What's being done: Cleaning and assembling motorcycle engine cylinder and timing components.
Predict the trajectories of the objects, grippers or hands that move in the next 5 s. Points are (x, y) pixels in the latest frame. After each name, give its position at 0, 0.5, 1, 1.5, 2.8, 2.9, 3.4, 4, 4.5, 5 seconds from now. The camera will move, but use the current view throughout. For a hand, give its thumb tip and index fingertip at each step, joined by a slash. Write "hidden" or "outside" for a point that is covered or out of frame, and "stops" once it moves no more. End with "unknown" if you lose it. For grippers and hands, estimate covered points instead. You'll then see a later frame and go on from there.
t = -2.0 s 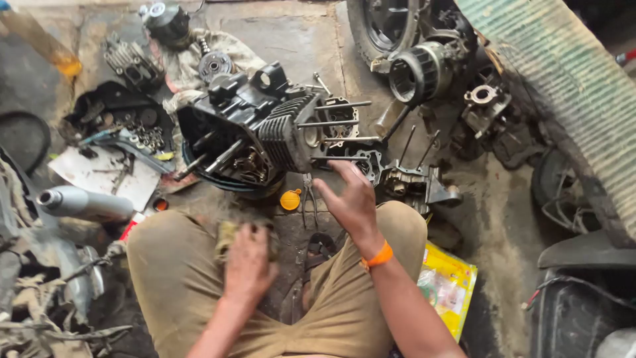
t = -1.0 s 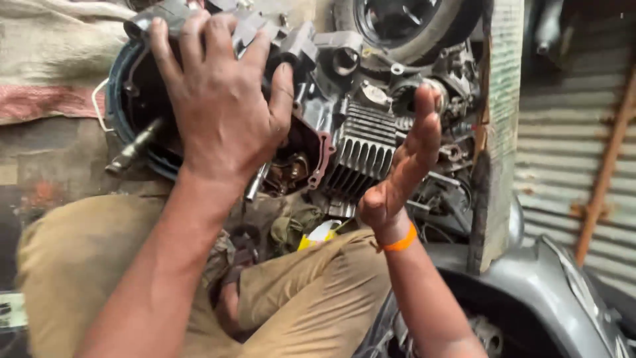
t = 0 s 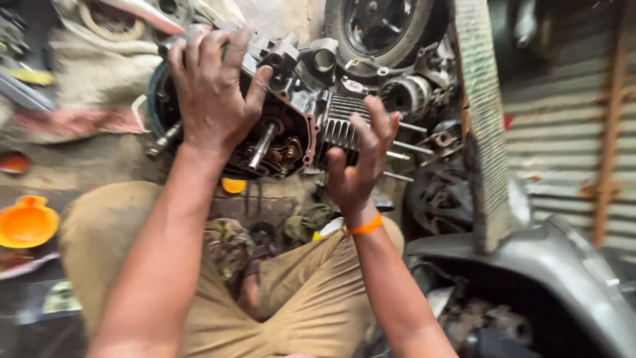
motorcycle engine with finned cylinder: (283, 109) (314, 123) (305, 114) (303, 128) (261, 119) (266, 123) (280, 126) (285, 135) (291, 139) (289, 139)
left hand: (268, 70)/(245, 30) (299, 147)/(272, 142) (354, 150)/(274, 95) (323, 184)/(265, 93) (297, 207)/(293, 115) (287, 214)/(297, 115) (211, 145)/(205, 124) (213, 141)/(197, 125) (220, 128)/(205, 115) (218, 122)/(206, 117)
right hand: (334, 150)/(353, 114) (407, 223)/(403, 217) (377, 99)/(354, 93) (360, 136)/(334, 133) (252, 133)/(250, 128) (257, 136)/(255, 122) (335, 170)/(330, 143) (336, 206)/(326, 156) (336, 197)/(325, 164) (336, 198)/(326, 166)

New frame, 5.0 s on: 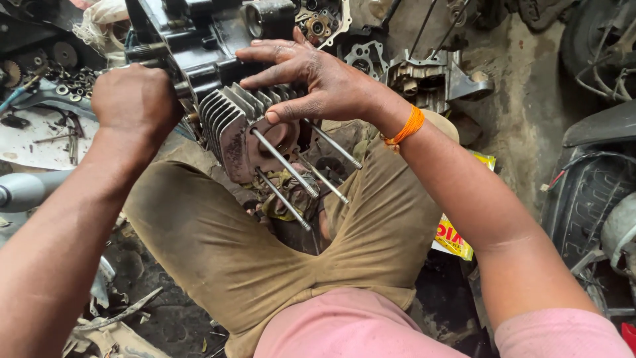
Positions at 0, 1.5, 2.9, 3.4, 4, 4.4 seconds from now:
motorcycle engine with finned cylinder: (221, 75) (225, 71) (237, 71) (241, 73) (229, 75) (229, 75)
left hand: (166, 95)/(156, 96) (172, 108)/(158, 102) (170, 99)/(170, 105) (172, 89)/(171, 98) (170, 156)/(152, 124) (191, 152)/(164, 126)
right hand: (271, 125)/(245, 92) (271, 124)/(248, 92) (283, 120)/(257, 91) (283, 122)/(263, 85) (295, 144)/(296, 139) (296, 189)/(297, 185)

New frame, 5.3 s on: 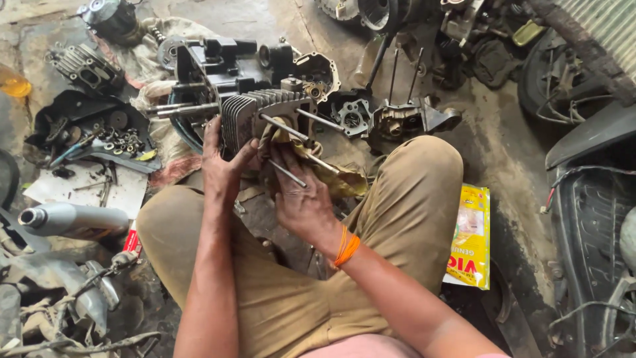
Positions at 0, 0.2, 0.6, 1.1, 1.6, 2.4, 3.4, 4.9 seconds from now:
dirty yellowish rag: (316, 167) (310, 161) (310, 173) (311, 157) (304, 158) (317, 148) (301, 136) (306, 146)
right hand: (281, 191)/(273, 150) (271, 181)/(275, 134) (264, 210)/(279, 167) (291, 171)/(293, 140) (282, 186)/(282, 142) (305, 180)/(308, 166) (288, 170)/(298, 137) (300, 130)/(310, 101)

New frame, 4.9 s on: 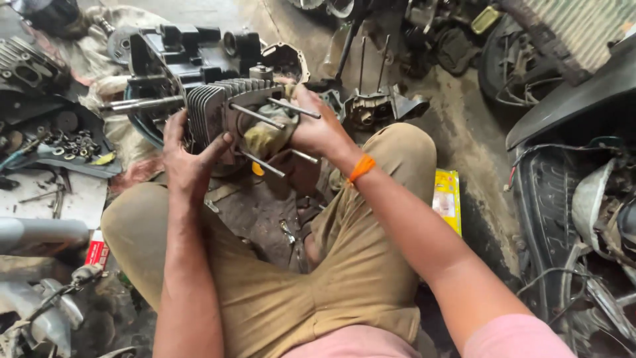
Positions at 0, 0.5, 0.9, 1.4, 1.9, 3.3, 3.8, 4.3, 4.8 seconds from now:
motorcycle engine with finned cylinder: (211, 84) (184, 86) (193, 90) (207, 87) (216, 80) (200, 84) (195, 82) (195, 78) (193, 77)
dirty yellowish rag: (276, 134) (230, 79) (253, 69) (297, 129) (249, 156) (279, 135) (239, 132) (235, 144) (237, 138)
left hand: (231, 137)/(185, 107) (230, 140)/(190, 113) (230, 143)/(193, 114) (231, 134)/(190, 106) (232, 131)/(192, 103) (213, 139)/(176, 109) (205, 140)/(174, 113) (211, 145)/(177, 115) (214, 149)/(178, 111)
right hand: (268, 118)/(278, 86) (254, 108)/(241, 83) (279, 69)/(268, 71) (304, 134)/(298, 128) (272, 173)/(262, 135) (282, 196)/(287, 190) (230, 175)/(241, 114) (231, 174)/(256, 112) (251, 177)/(244, 119)

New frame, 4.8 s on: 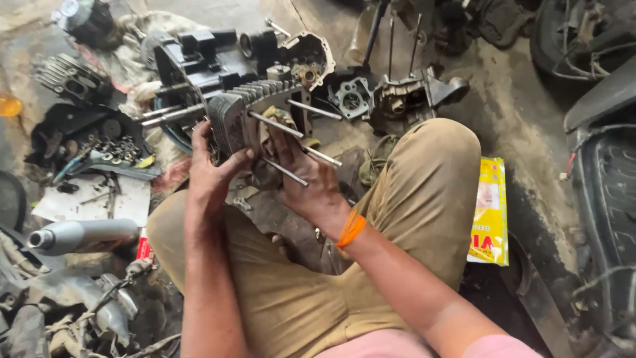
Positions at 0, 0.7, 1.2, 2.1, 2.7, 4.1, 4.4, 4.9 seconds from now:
dirty yellowish rag: (270, 144) (274, 160) (283, 158) (282, 155) (244, 154) (322, 181) (318, 93) (291, 105)
left hand: (250, 156)/(214, 121) (251, 152)/(219, 119) (249, 150)/(215, 114) (253, 153)/(217, 117) (228, 135)/(219, 116) (238, 141)/(214, 120) (241, 141)/(212, 119) (247, 151)/(217, 124)
right hand: (286, 181)/(277, 125) (296, 189)/(271, 140) (297, 185)/(275, 139) (291, 183)/(269, 146) (259, 192)/(259, 135) (343, 150)/(340, 137) (321, 54)/(308, 34) (288, 87)/(282, 73)

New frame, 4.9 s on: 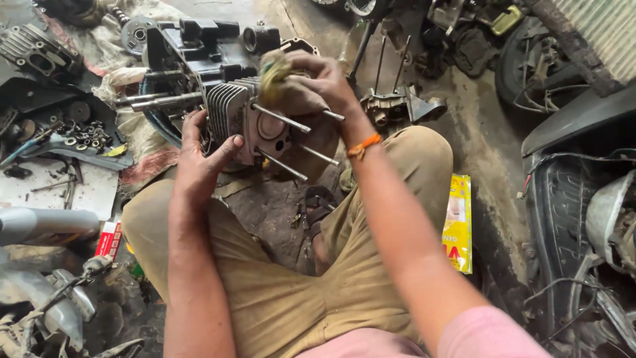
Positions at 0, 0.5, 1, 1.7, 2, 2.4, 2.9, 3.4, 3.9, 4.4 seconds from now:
motorcycle engine with finned cylinder: (225, 82) (228, 75) (232, 91) (229, 90) (232, 93) (233, 88) (239, 77) stops
dirty yellowish rag: (288, 99) (240, 195) (342, 117) (333, 120) (300, 172) (335, 143) (272, 184) (217, 187) (278, 163) (258, 211)
left hand: (241, 140)/(210, 111) (236, 137)/(207, 112) (243, 149)/(215, 120) (226, 145)/(200, 118) (229, 143)/(205, 116) (235, 139)/(208, 110) (237, 182)/(228, 159) (162, 189)/(157, 185) (280, 205)/(254, 189) (345, 239)/(313, 220)
right hand: (287, 81)/(281, 67) (257, 190)/(254, 175) (305, 107)/(302, 91) (343, 107)/(343, 95) (303, 167)/(304, 150) (324, 144)/(342, 122) (285, 183)/(274, 179) (265, 208)/(269, 197) (270, 203)/(261, 189) (261, 221)/(277, 205)

